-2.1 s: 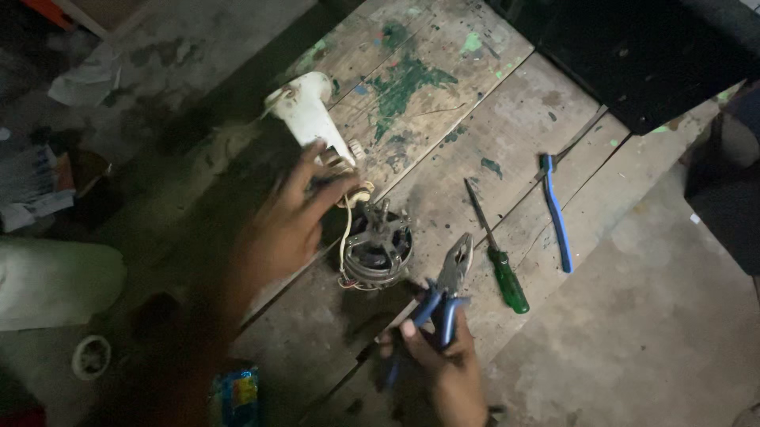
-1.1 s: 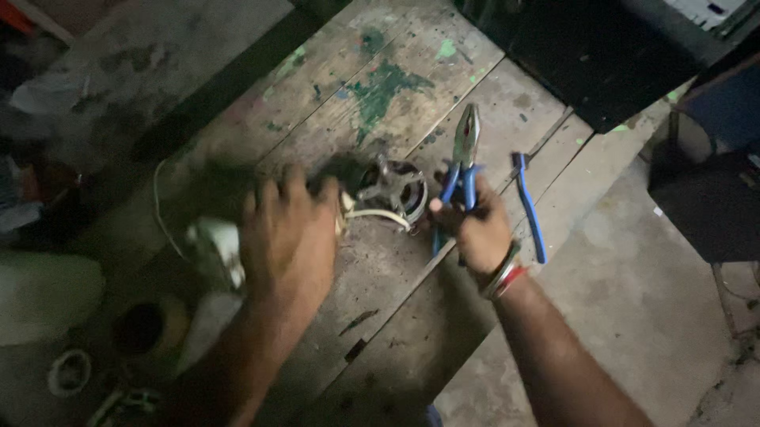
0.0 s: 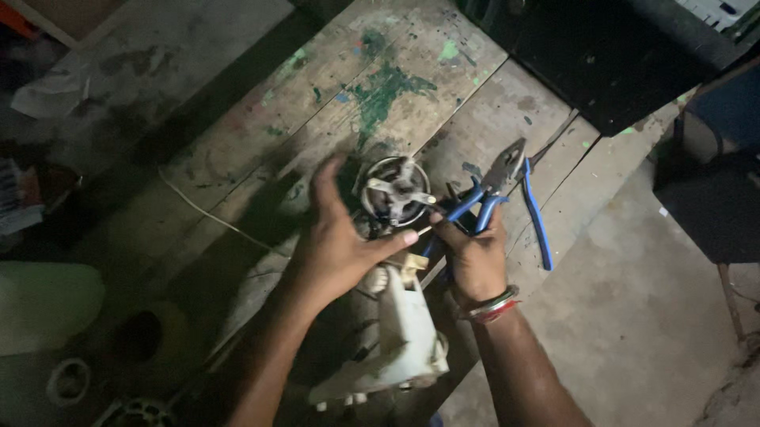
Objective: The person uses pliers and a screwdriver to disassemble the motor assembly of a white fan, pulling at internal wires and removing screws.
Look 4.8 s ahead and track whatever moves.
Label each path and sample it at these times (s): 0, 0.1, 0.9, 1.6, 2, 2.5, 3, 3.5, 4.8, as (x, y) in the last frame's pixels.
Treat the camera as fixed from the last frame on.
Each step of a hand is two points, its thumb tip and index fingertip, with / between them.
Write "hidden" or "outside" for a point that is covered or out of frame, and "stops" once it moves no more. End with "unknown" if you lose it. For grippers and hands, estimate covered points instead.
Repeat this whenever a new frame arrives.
blue-handled pliers: (489, 192) (489, 200) (488, 259) (457, 262) (452, 254) (463, 241) (462, 252) (418, 264) (433, 264)
left hand: (410, 238)/(335, 160) (423, 236)/(382, 143) (427, 215)/(412, 163) (413, 232)/(420, 175) (408, 230)/(422, 174) (406, 227)/(418, 168) (406, 230)/(422, 174) stops
right hand: (432, 219)/(455, 197) (436, 222)/(455, 199) (483, 277)/(482, 303) (480, 298)/(462, 293) (479, 277)/(462, 285) (495, 253)/(488, 289) (491, 267)/(494, 288) (414, 289)/(399, 300) (433, 291)/(431, 315)

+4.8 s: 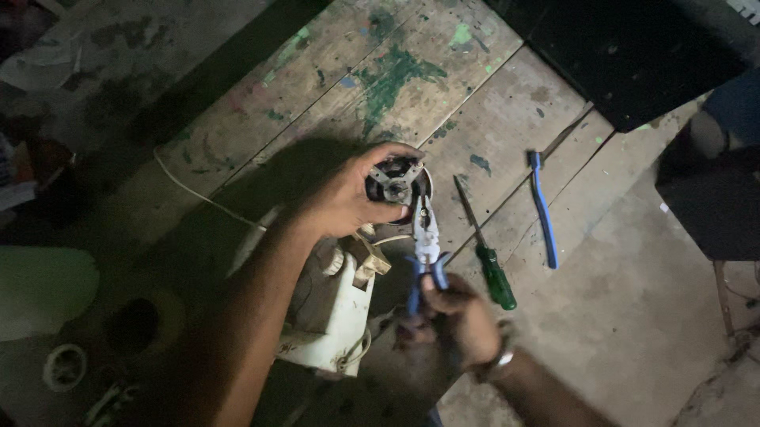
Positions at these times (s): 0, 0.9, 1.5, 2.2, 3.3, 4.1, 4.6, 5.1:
blue-handled pliers: (427, 254) (467, 228) (415, 254) (463, 229) (444, 247) (417, 253) (457, 242) (440, 251)
right hand: (426, 282)/(423, 305) (497, 237)/(502, 259) (406, 273)/(396, 294) (486, 243)/(496, 269) (468, 273)/(450, 291) (410, 279)/(405, 292) (480, 262)/(480, 287) (451, 276)/(445, 276)

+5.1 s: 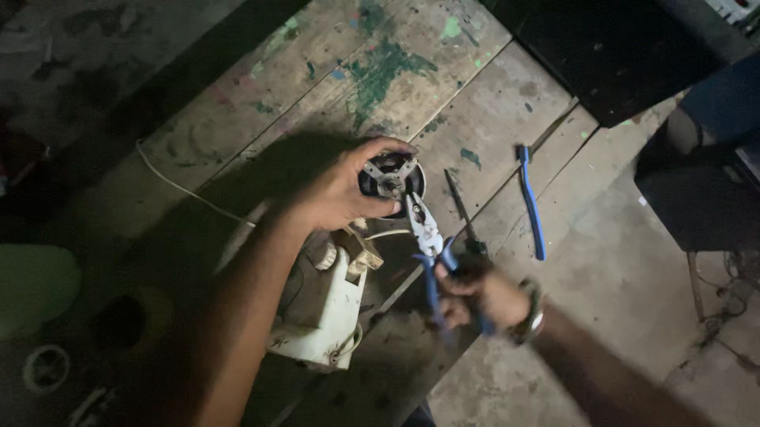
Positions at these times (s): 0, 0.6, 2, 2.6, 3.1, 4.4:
blue-handled pliers: (432, 249) (442, 240) (445, 234) (414, 251) (444, 238) (430, 301)
right hand: (443, 274)/(437, 273) (466, 260)/(460, 278) (471, 248)/(472, 280) (411, 278)/(379, 292) (471, 256)/(470, 282) (455, 250)/(452, 228)

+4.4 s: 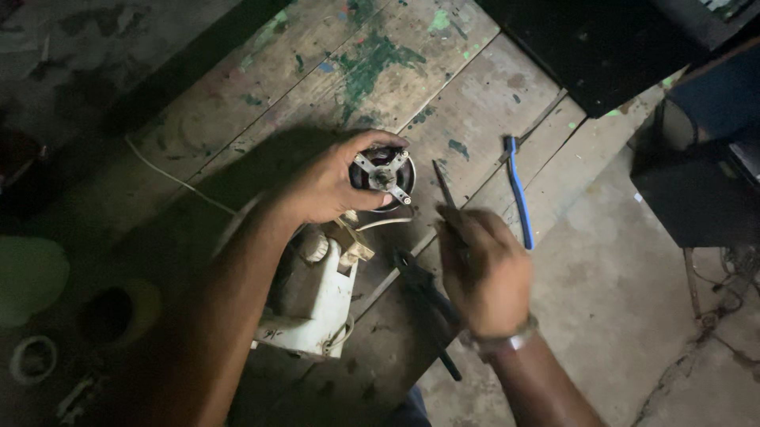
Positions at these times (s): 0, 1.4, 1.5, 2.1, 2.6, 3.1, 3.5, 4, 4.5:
blue-handled pliers: (423, 285) (423, 285) (423, 285) (423, 285) (420, 289) (472, 269) (443, 234) (440, 238) (448, 223)
right hand: (444, 234)/(441, 212) (403, 208)/(414, 204) (405, 207)/(415, 205) (406, 194)/(421, 200) (435, 326)/(453, 286) (474, 316)/(454, 308) (472, 266)/(458, 270) (479, 266)/(467, 280) (481, 233)/(475, 269)

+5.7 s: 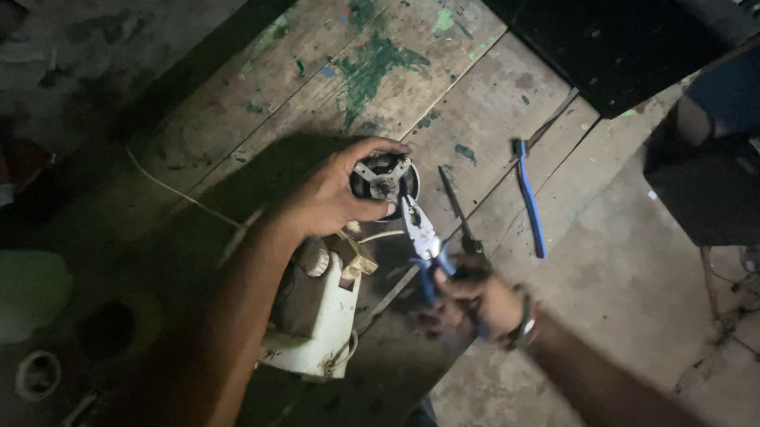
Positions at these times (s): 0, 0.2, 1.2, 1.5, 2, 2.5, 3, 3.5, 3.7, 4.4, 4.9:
blue-handled pliers: (430, 251) (402, 252) (429, 248) (400, 258) (446, 236) (429, 258) (404, 257) (447, 234) (452, 230) (419, 259) (410, 250)
right hand: (442, 274)/(438, 286) (399, 274)/(387, 291) (442, 270)/(442, 285) (391, 275)/(377, 286) (478, 246)/(473, 265) (442, 285)/(441, 300) (408, 291)/(394, 285) (472, 244)/(468, 272) (483, 237)/(483, 265) (422, 281)/(418, 290) (417, 278)/(395, 276)

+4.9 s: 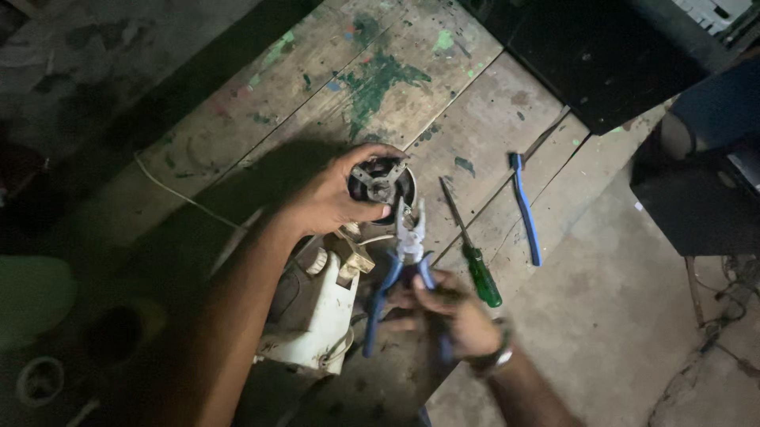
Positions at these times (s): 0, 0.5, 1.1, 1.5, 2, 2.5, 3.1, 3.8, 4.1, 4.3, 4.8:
blue-handled pliers: (410, 251) (450, 230) (430, 255) (398, 256) (443, 243) (444, 246) (411, 259) (437, 243) (446, 235) (444, 241) (434, 255)
right hand: (417, 278)/(396, 277) (480, 240)/(482, 273) (436, 276)/(439, 290) (385, 270)/(384, 285) (469, 259)/(468, 293) (464, 268)/(478, 283) (410, 280)/(400, 294) (453, 259)/(454, 282) (469, 244)/(468, 280) (466, 259)/(474, 281) (447, 273)/(456, 286)

